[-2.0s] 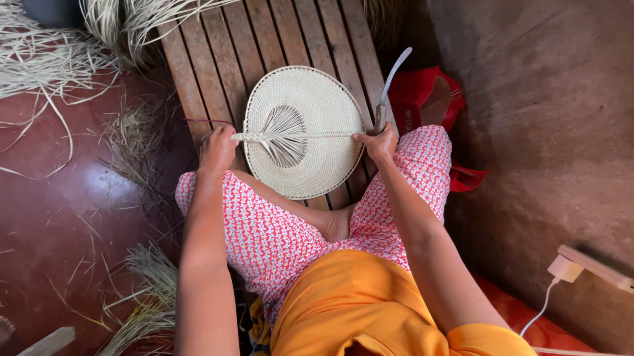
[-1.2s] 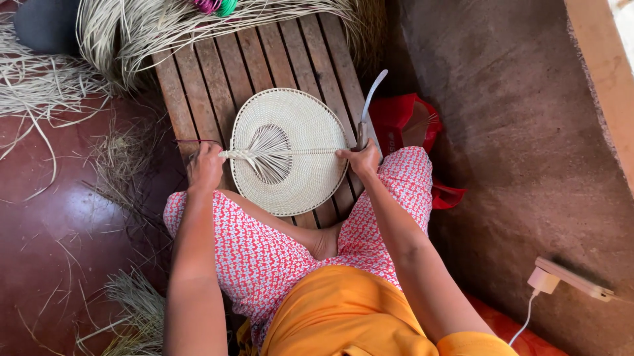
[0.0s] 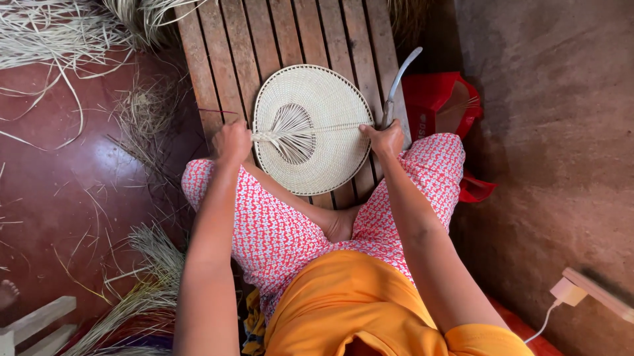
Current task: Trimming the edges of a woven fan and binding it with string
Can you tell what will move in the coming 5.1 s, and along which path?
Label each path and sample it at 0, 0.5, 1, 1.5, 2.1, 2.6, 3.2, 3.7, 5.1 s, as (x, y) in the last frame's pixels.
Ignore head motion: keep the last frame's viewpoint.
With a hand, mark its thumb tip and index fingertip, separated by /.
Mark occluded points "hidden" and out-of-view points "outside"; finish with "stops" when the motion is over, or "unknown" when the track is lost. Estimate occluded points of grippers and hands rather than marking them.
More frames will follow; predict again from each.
curved knife with wooden handle: (391, 96) (388, 98) (389, 97) (391, 97) (391, 99) (411, 97) (406, 97) (562, 89) (372, 96)
long thin pink strip: (216, 111) (273, 101) (275, 96) (275, 87) (287, 77) (284, 65) (354, 135) (340, 130) (346, 162)
left hand: (249, 132)/(247, 126) (344, 121)/(345, 124) (349, 121)/(347, 123) (346, 110)/(344, 111) (345, 101)/(342, 102) (351, 89)/(353, 93) (338, 150)/(338, 154) (104, 209)/(106, 203) (326, 199)/(320, 202)
right hand: (360, 127)/(387, 126) (357, 129)/(385, 129) (358, 130)/(385, 131) (361, 129)/(387, 130) (361, 129)/(388, 131) (384, 120)/(399, 123) (372, 119)/(378, 120) (523, 79)/(523, 86) (376, 106)/(365, 104)

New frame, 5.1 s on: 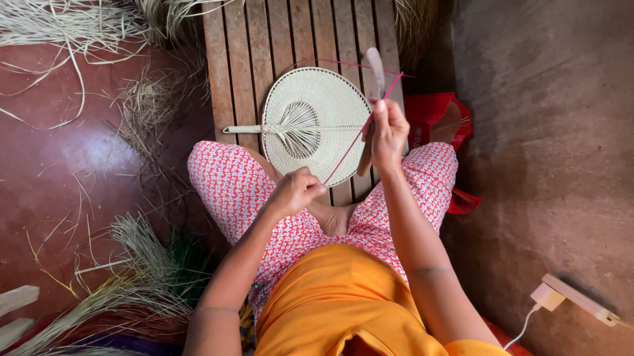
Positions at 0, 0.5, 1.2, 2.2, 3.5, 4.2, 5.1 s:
round woven straw fan: (317, 127) (317, 127) (317, 127) (317, 127) (317, 138) (342, 126) (320, 112)
curved knife with wooden handle: (376, 94) (363, 102) (366, 107) (383, 118) (267, 52) stops
long thin pink strip: (347, 153) (368, 108) (367, 116) (281, 168) (288, 59) (277, 68) (251, 133)
left hand: (324, 188)/(318, 192) (350, 139)/(352, 128) (356, 140)/(357, 140) (354, 163)/(347, 153) (256, 82)/(245, 77) (237, 97)/(225, 95) (228, 142)/(224, 138)
right hand: (379, 103)/(369, 101) (365, 118)/(368, 106) (368, 123)/(370, 110) (369, 116)/(367, 129) (373, 136)/(379, 135) (399, 120)/(397, 119) (322, 170)/(313, 178)

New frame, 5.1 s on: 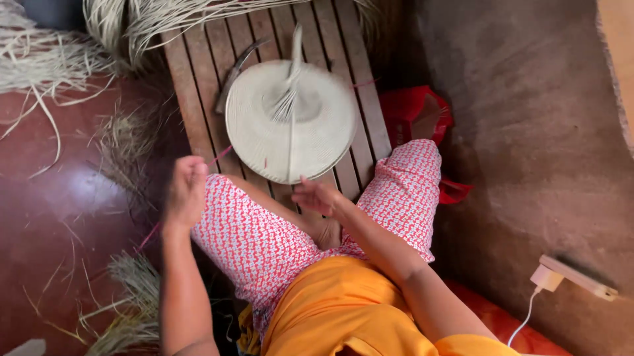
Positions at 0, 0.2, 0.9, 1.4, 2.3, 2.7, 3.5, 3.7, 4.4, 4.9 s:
long thin pink strip: (222, 154) (224, 154) (210, 153) (207, 158) (218, 179) (222, 187) (186, 234) (188, 236) (196, 240) (195, 199)
small pointed wooden stick: hidden hidden hidden hidden (387, 95) (335, 178) (344, 168) (336, 164) (331, 163) (304, 185)
left hand: (200, 167)/(197, 163) (242, 166)/(240, 178) (240, 171)/(245, 174) (237, 176)/(244, 179) unknown
right hand: (303, 176)/(295, 185) (354, 144)/(353, 143) outside outside (367, 105)/(368, 101) (330, 173)/(326, 168) (344, 171)/(340, 173) (335, 165)/(332, 162) (331, 171)/(331, 165) (309, 189)/(300, 185)

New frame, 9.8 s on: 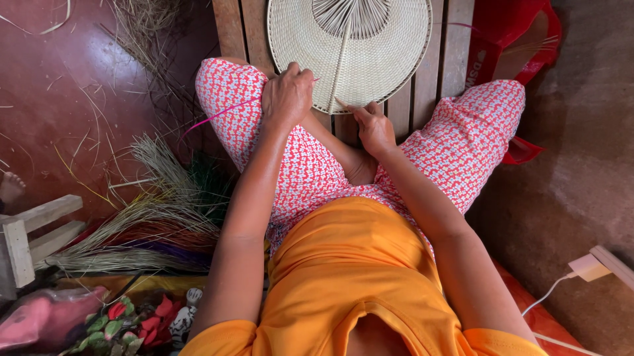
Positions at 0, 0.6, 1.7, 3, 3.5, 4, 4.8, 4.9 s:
long thin pink strip: (225, 110) (237, 105) stops
small pointed wooden stick: (345, 106) (347, 106) (387, 100) (358, 107) (352, 103) (352, 100) stops
left hand: (312, 84)/(306, 84) (326, 81)/(326, 87) (325, 82)/(328, 91) (325, 82)/(327, 92) (324, 82)/(326, 91) (323, 82)/(326, 92) (327, 85)/(326, 91) (332, 86)/(325, 88)
right hand: (357, 116)/(349, 106) (357, 115)/(349, 109) (395, 114)/(390, 106) (367, 113)/(363, 109) (363, 106)/(360, 104) (362, 103)/(361, 104) (352, 102)/(359, 99) (352, 103)/(358, 100)

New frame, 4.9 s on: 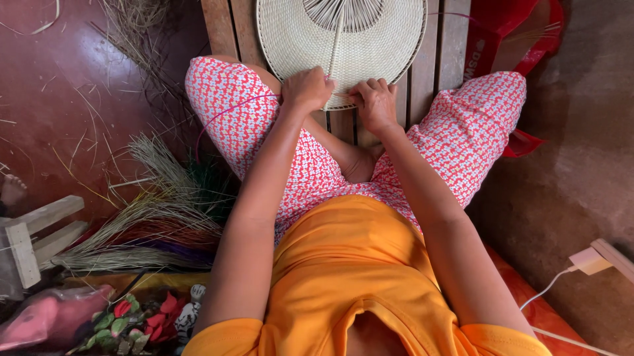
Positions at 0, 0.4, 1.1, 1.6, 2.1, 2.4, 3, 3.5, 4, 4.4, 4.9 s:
small pointed wooden stick: (343, 94) (340, 95) (339, 94) (339, 94) (356, 82) stops
right hand: (349, 98)/(354, 94) (350, 96)/(353, 95) (352, 96)/(352, 96) (352, 95)/(353, 95) (360, 88)/(364, 85) stops

